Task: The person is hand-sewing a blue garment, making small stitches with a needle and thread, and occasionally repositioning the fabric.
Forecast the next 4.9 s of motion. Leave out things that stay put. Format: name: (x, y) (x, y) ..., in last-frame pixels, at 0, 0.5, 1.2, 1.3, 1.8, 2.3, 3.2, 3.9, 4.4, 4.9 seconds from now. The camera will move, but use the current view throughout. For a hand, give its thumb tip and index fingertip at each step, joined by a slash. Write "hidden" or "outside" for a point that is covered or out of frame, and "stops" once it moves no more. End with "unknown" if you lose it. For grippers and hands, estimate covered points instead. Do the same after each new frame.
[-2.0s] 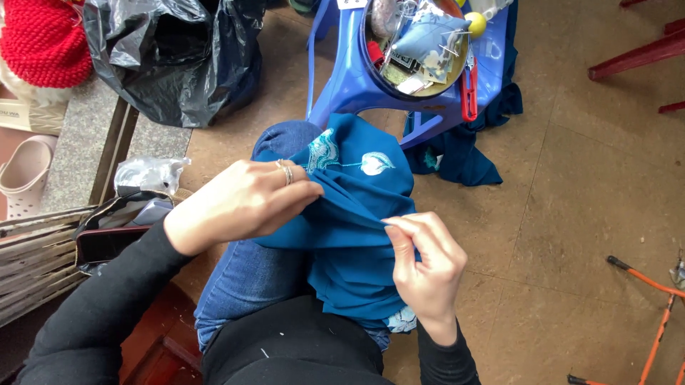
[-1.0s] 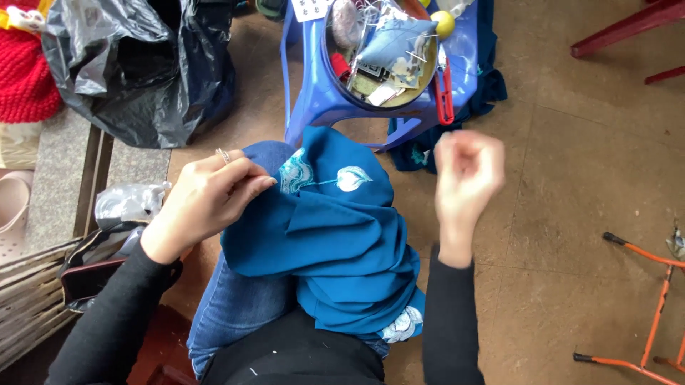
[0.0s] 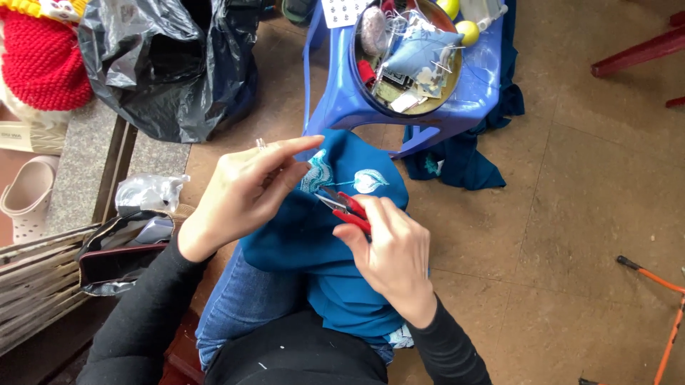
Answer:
blue embroidered garment: (326, 241) (326, 241) (344, 246) (364, 245) (394, 315) (291, 293) (320, 381) (309, 307) (298, 292) (304, 266)
red thread snips: (349, 211) (444, 154) (470, 98) stops
left hand: (308, 162)/(322, 136) (190, 128)/(178, 89) (308, 257)/(324, 263) (342, 302)/(356, 287) (310, 231)/(310, 231) (91, 156)/(64, 162) (341, 259)/(351, 257) (245, 216)/(255, 186) (144, 110)/(174, 110) (236, 208)/(253, 187)
right hand: (337, 225)/(352, 201) (439, 161)/(445, 163) (340, 276)/(356, 212) (365, 281)/(359, 270) (468, 308)/(480, 320) (326, 294)/(324, 279) (574, 361)/(524, 297) (399, 294)/(384, 287) (393, 280)/(385, 269) (356, 298)/(360, 292)

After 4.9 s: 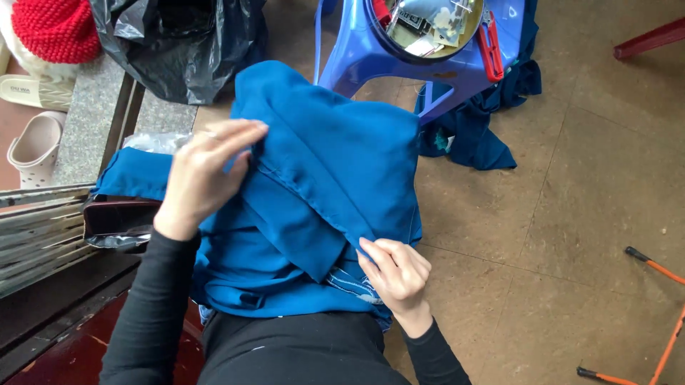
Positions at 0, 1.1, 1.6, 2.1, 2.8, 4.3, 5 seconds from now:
blue embroidered garment: (305, 198) (307, 198) (304, 186) (304, 184) (318, 206) stops
left hand: (238, 147)/(256, 121) (240, 118)/(236, 97) (179, 11)/outside (160, 23)/(146, 2) (308, 54)/(308, 33) (313, 29)/(321, 17) (329, 26)/(336, 13)
right hand: (357, 245)/(362, 239) (437, 247)/(442, 254) (455, 222)/(450, 232) (393, 251)/(400, 247) outside outside outside

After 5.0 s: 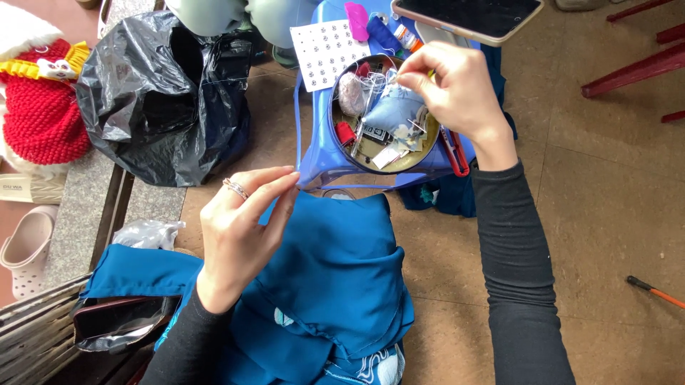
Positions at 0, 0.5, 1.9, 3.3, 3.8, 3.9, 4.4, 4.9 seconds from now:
sewing needle with thread: hidden hidden (411, 94) (389, 125) (428, 114) (430, 107) (410, 96) (405, 146)
left hand: (293, 184)/(298, 175) (300, 186)/(304, 177) (384, 163)/(388, 158) (362, 146)/(368, 143) (366, 136)/(375, 132) (372, 128)/(381, 125) (371, 97)/(382, 99) (406, 156)/(407, 152)
right hand: (400, 74)/(403, 78) (425, 76)/(423, 65) (419, 96)/(416, 88) (398, 115)/(407, 118) (444, 112)/(445, 117) (436, 109)/(436, 115) (416, 94)/(421, 99) (409, 132)/(410, 137)

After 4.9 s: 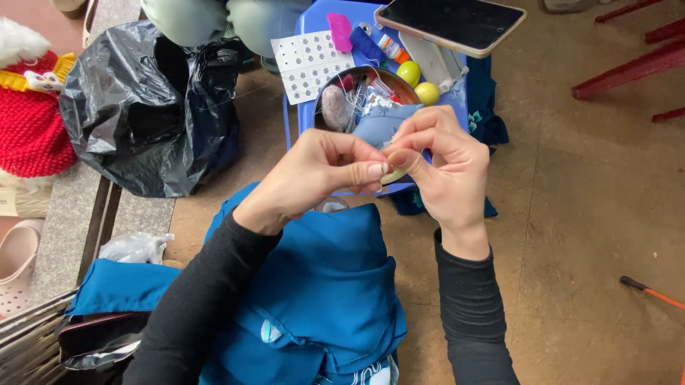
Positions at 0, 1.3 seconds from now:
sewing needle with thread: (385, 160) (258, 150)
left hand: (387, 171)/(389, 166) (250, 143)/(252, 146)
right hand: (388, 147)/(391, 151) (499, 223)/(502, 222)

